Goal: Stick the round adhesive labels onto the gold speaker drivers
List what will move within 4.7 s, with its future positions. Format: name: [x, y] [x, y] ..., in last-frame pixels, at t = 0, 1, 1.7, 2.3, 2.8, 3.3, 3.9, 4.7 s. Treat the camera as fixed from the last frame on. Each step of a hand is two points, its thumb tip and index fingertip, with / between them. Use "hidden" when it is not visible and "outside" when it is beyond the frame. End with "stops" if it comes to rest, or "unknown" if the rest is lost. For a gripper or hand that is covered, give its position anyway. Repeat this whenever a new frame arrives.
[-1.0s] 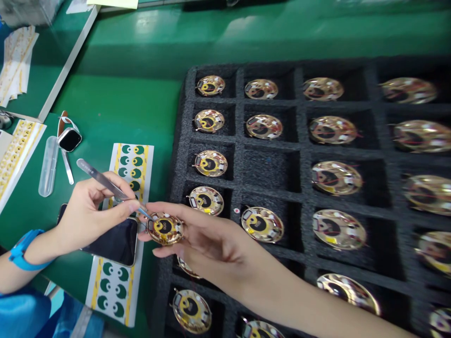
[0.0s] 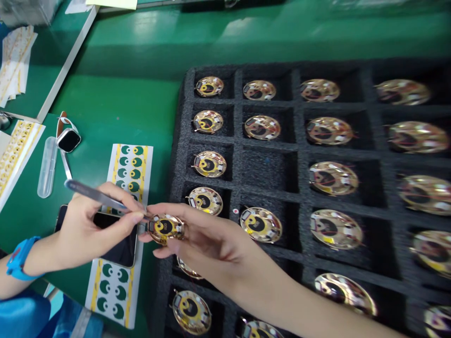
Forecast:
metal tweezers: [106, 199] [82, 209] [85, 195] [90, 188] [100, 185] [106, 204] [119, 211] [94, 164]
gold speaker driver: [166, 228] [177, 243] [174, 239] [270, 162] [269, 170] stops
gold speaker driver: [262, 127] [262, 127] [262, 127] [262, 127] [256, 122] [180, 219] [178, 229] [201, 207]
left hand: [139, 215]/[140, 217] [128, 212]/[113, 217] [118, 199]/[117, 202] [113, 191]/[108, 194] [123, 190]/[124, 190] [131, 217]/[136, 215] [148, 225]/[145, 225] [117, 174]/[111, 172]
right hand: [161, 240]/[142, 214] [160, 230]/[153, 237] [162, 248]/[151, 233] [265, 144]/[239, 140] [251, 114]/[262, 119] [172, 216]/[154, 199] [169, 229]/[149, 215] [176, 209]/[171, 195]

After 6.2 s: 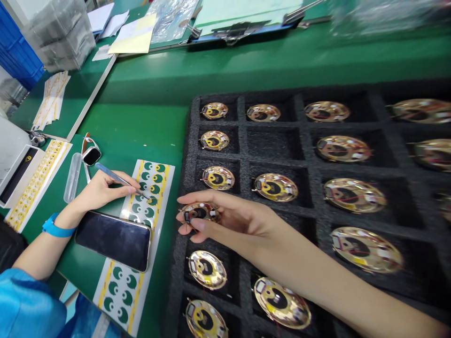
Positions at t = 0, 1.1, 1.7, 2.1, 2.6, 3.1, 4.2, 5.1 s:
metal tweezers: [118, 179] [133, 193] [125, 193] [129, 195] [134, 198] [133, 198] [128, 201] [123, 245]
gold speaker driver: [200, 214] [185, 222] [183, 222] [182, 224] [185, 222] [186, 221] [187, 218] [192, 227]
yellow ring adhesive label: hidden [177, 228] [181, 218] [182, 223] [184, 222] [185, 221] [185, 219] [190, 226]
left hand: [138, 190]/[139, 190] [144, 195]/[140, 196] [143, 200]/[137, 198] [148, 203]/[141, 199] [153, 205]/[146, 205] [151, 204]/[146, 203] [149, 207]/[145, 205] [157, 237]/[167, 244]
right hand: [185, 216]/[175, 206] [186, 230]/[167, 204] [184, 237]/[161, 205] [181, 236]/[159, 206] [184, 236]/[163, 204] [183, 234]/[163, 203] [189, 234]/[171, 200] [178, 232]/[171, 217]

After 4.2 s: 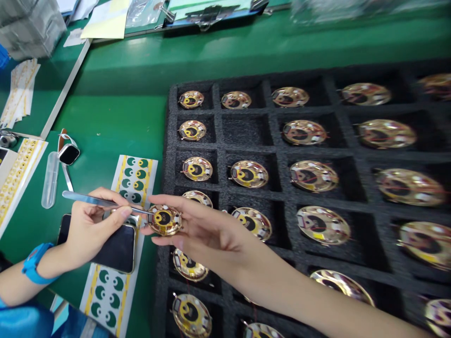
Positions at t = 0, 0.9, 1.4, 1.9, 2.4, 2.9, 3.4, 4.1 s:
metal tweezers: [107, 204] [103, 255] [81, 231] [88, 199] [88, 196] [88, 186] [91, 188] [106, 206]
gold speaker driver: [165, 220] [171, 227] [182, 231] [177, 229] [180, 231] [296, 105] [241, 127] [241, 127]
gold speaker driver: [236, 100] [236, 100] [236, 100] [236, 100] [236, 100] [236, 100] [219, 99] [157, 220]
yellow ring adhesive label: [163, 220] [169, 226] [182, 230] [176, 229] [179, 231] [294, 105] [239, 128] [239, 128]
left hand: [130, 208]/[126, 206] [138, 240]/[148, 247] [120, 229]/[118, 228] [113, 199]/[108, 197] [113, 197]/[107, 195] [112, 186]/[108, 189] [112, 187]/[112, 191] [129, 211]/[126, 207]
right hand: [169, 233]/[150, 200] [159, 232]/[152, 216] [164, 237]/[163, 233] [168, 218]/[158, 222] [168, 238]/[162, 223] [255, 122]/[238, 105] [213, 89]/[216, 79] [156, 226]/[145, 205]

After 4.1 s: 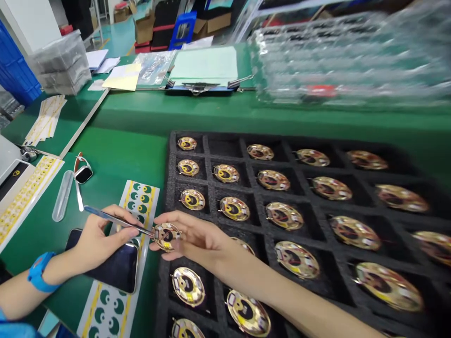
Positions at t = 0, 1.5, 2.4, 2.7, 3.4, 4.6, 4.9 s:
metal tweezers: [118, 222] [111, 185] [114, 189] [110, 191] [126, 213] [120, 216] [118, 216]
gold speaker driver: [166, 236] [170, 196] [152, 190] [157, 189] [168, 242] [173, 238] [172, 239]
yellow ring adhesive label: hidden hidden [143, 212] [151, 218] [165, 244] stops
left hand: [138, 228]/[136, 225] [130, 197]/[124, 194] [133, 198]/[125, 198] [124, 195]/[114, 194] [143, 221]/[135, 218] [139, 225]/[136, 222] [139, 227]/[137, 225]
right hand: [162, 245]/[152, 225] [156, 197]/[152, 194] [147, 192]/[136, 191] [147, 197]/[143, 188] [164, 255]/[146, 231] [166, 261]/[152, 232] [165, 260]/[149, 233]

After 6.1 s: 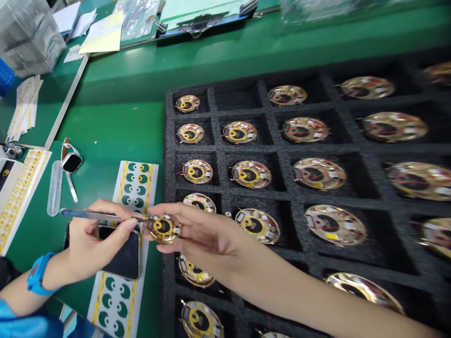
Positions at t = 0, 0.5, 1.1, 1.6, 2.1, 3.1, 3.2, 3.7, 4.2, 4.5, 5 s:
metal tweezers: [104, 217] [103, 248] [136, 270] [82, 237] [92, 197] [92, 182] [97, 185] [109, 207] [125, 217] [123, 213] [93, 177]
gold speaker driver: [164, 227] [166, 228] [180, 233] [177, 234] [180, 240] [222, 102] stops
gold speaker driver: [288, 95] [288, 95] [288, 95] [288, 95] [288, 95] [268, 98] [271, 94] [153, 241] [157, 247] [159, 247] [174, 228]
yellow ring adhesive label: [163, 227] [164, 227] [179, 233] [177, 234] [180, 240] [220, 104] stops
left hand: [133, 220]/[130, 222] [135, 237]/[147, 241] [129, 266]/[143, 286] [120, 225]/[120, 228] [111, 198]/[114, 198] [104, 186]/[110, 186] [106, 188]/[113, 191] [123, 214]/[124, 213] [144, 232]/[148, 235] [144, 226]/[141, 231] [117, 184]/[114, 183]
right hand: [159, 243]/[143, 221] [160, 245]/[144, 220] [164, 243]/[162, 239] [164, 225]/[153, 229] [177, 250]/[158, 232] [252, 80]/[256, 73] [255, 81]/[258, 74] [157, 245]/[141, 221] [153, 257]/[134, 243] [153, 261]/[138, 241] [157, 232]/[155, 218]

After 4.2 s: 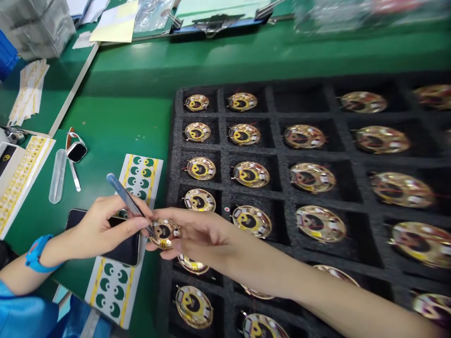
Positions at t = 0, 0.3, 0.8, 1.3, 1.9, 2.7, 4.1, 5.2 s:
metal tweezers: [131, 205] [130, 200] [102, 164] [118, 148] [120, 149] [90, 156] [82, 156] [114, 186]
gold speaker driver: [163, 233] [165, 233] [182, 216] [182, 159] [184, 158] [126, 161] [138, 150] [161, 211]
yellow ring adhesive label: hidden hidden hidden hidden hidden hidden [135, 172] [161, 210]
left hand: [150, 219]/[153, 223] [152, 213]/[147, 218] [126, 172]/[122, 172] [134, 157]/[129, 157] [137, 158]/[133, 160] [107, 158]/[105, 158] [100, 159]/[97, 160] [128, 189]/[127, 188]
right hand: [158, 243]/[139, 230] [158, 246]/[143, 229] [162, 221]/[160, 208] [163, 166]/[163, 156] [168, 165]/[164, 156] [129, 161]/[121, 165] [137, 155]/[131, 157] [161, 220]/[141, 201]

